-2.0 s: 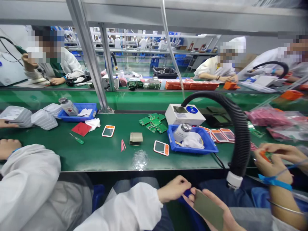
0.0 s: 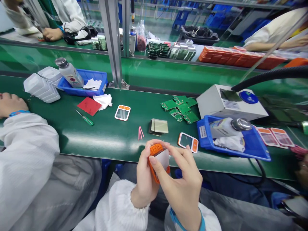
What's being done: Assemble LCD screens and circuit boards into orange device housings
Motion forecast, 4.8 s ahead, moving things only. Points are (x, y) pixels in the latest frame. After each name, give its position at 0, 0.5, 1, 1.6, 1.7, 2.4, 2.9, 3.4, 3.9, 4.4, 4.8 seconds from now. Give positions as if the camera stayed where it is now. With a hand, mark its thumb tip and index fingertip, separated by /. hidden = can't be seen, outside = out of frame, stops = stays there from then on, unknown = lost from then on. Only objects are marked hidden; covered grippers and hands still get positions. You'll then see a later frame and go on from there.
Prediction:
orange and white device housing: (158, 161) (162, 162) (163, 169) (125, 171) (121, 171) (138, 177) (162, 192) (163, 191) (163, 191) (165, 191) (160, 187)
LCD screen with white backing: (162, 161) (164, 166) (163, 173) (125, 174) (121, 173) (138, 181) (162, 198) (162, 196) (163, 196) (164, 196) (157, 195)
pink connector strip: hidden hidden hidden hidden hidden (152, 147) (163, 183) (164, 177) (165, 177) (164, 177) (157, 166)
left hand: (150, 144)/(160, 145) (151, 142)/(166, 143) (153, 144)/(170, 149) (122, 156)/(131, 153) (118, 156)/(127, 153) (134, 159)/(146, 155) (155, 169)/(171, 164) (159, 172)/(172, 165) (160, 172)/(175, 166) stops
right hand: (154, 158)/(162, 146) (165, 166)/(170, 149) (190, 153)/(193, 148) (147, 135)/(145, 135) (147, 136)/(145, 137) (164, 148)/(159, 152) (186, 179)/(176, 185) (188, 179)/(175, 182) (193, 179)/(174, 183) (187, 181)/(170, 183) (170, 208)/(159, 196)

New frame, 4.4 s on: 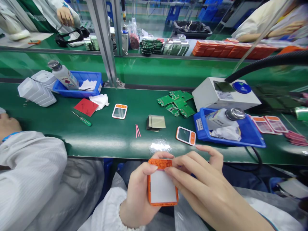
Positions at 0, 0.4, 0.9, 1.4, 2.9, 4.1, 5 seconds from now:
orange and white device housing: (163, 182) (158, 178) (149, 159) (140, 159) (153, 173) (154, 166) (155, 167)
LCD screen with white backing: (162, 187) (155, 187) (149, 162) (140, 161) (154, 180) hidden hidden
pink connector strip: (161, 169) (155, 160) (149, 151) (139, 150) hidden hidden hidden
green circuit board: hidden hidden hidden hidden (163, 158) (154, 166) (155, 167)
left hand: (158, 165)/(172, 157) (158, 167)/(171, 158) (146, 145)/(154, 140) (138, 145)/(143, 140) (152, 160)/(164, 156) (147, 145)/(156, 141) (148, 145)/(155, 141)
right hand: (183, 171)/(168, 174) (168, 198)/(158, 188) (178, 138)/(169, 129) (156, 103)/(154, 97) (171, 178)/(172, 130) (158, 182)/(154, 146) (157, 194)/(152, 158)

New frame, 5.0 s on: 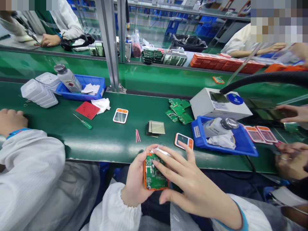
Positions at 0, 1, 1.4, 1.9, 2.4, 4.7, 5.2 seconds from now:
orange and white device housing: (156, 172) (161, 172) (164, 166) (163, 146) (167, 170) (196, 160) (196, 160)
green circuit board: (156, 172) (158, 172) (153, 162) (152, 141) (150, 155) hidden hidden
left hand: (149, 150)/(156, 147) (158, 158)/(162, 150) (156, 149)/(158, 143) unknown
right hand: (157, 199)/(153, 163) (161, 190)/(160, 164) (152, 175)/(156, 153) (149, 145)/(157, 138) (149, 167)/(161, 149) (191, 157)/(162, 152) (195, 162)/(167, 157)

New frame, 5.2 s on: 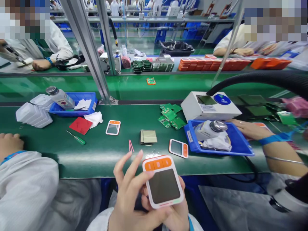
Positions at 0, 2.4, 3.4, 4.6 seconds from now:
orange and white device housing: (162, 181) hidden (130, 81) (130, 81)
olive-gray LCD screen: (149, 136) (149, 136) (146, 138) (145, 204)
right hand: (177, 176)/(151, 173) (134, 70)/(138, 70) (146, 143)/(148, 129) (166, 197)/(171, 206)

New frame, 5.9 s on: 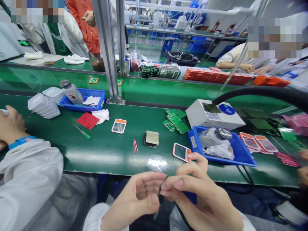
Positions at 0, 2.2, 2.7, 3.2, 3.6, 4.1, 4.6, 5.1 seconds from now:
olive-gray LCD screen: (160, 196) (150, 185) (151, 183) (145, 177) (122, 168) (133, 172) (164, 199) (164, 195)
clear protective film: (161, 194) hidden hidden hidden (162, 162) (157, 164) hidden hidden
left hand: (161, 200)/(166, 177) (138, 176)/(158, 165) (138, 173)/(157, 163) (134, 169)/(150, 158) (112, 159)/(126, 154) (124, 163)/(137, 156) (153, 184)/(166, 166) (162, 174)/(161, 165)

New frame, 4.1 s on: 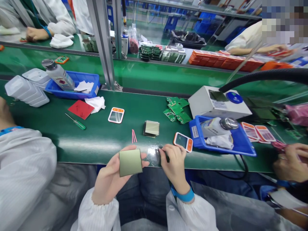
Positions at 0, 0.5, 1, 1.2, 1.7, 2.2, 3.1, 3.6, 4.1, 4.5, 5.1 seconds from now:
olive-gray LCD screen: (130, 162) (164, 191) (171, 190) (188, 184) (182, 190) (192, 191) (248, 207) (241, 204) (247, 199) (257, 203) outside
orange and white device housing: (116, 115) (116, 115) (116, 115) (116, 115) (118, 115) (148, 139) (201, 185) (213, 203) (219, 201) (231, 206) (252, 215)
left hand: (121, 156)/(135, 148) (153, 179)/(166, 158) (161, 166)/(160, 156) (155, 155)/(146, 142) (125, 113)/(117, 105) (139, 120)/(156, 114) (205, 173)/(209, 177) (222, 188)/(229, 199) (228, 184)/(241, 198) (236, 188)/(243, 194) (250, 193)/(269, 212)
right hand: (163, 151)/(161, 152) (184, 176)/(172, 157) (200, 213)/(169, 167) (212, 195)/(179, 157) (200, 195)/(176, 167) (203, 186)/(182, 174) (259, 206)/(243, 191) (249, 201)/(238, 192) (255, 196)/(243, 188) (267, 201)/(256, 193) outside

